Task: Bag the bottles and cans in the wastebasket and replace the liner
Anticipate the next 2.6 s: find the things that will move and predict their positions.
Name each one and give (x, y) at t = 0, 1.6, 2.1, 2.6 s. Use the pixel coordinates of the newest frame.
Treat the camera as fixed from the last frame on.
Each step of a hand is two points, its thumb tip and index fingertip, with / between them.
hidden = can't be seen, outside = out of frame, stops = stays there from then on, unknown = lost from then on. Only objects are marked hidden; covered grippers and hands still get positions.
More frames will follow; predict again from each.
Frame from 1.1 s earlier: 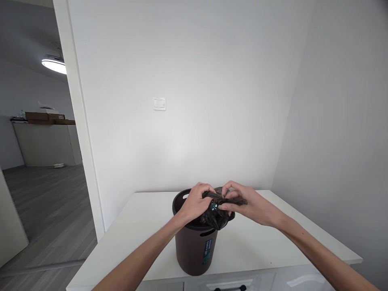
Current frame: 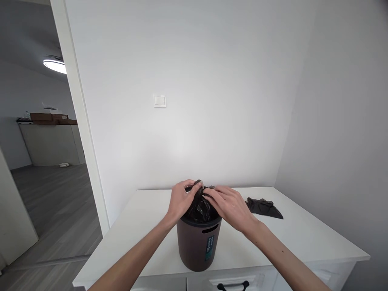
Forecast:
filled black trash bag: (199, 208) hidden (272, 221) (272, 217)
left hand: (201, 183)/(203, 189) (157, 220)/(158, 223) (167, 228)/(164, 232) (168, 227)/(166, 232)

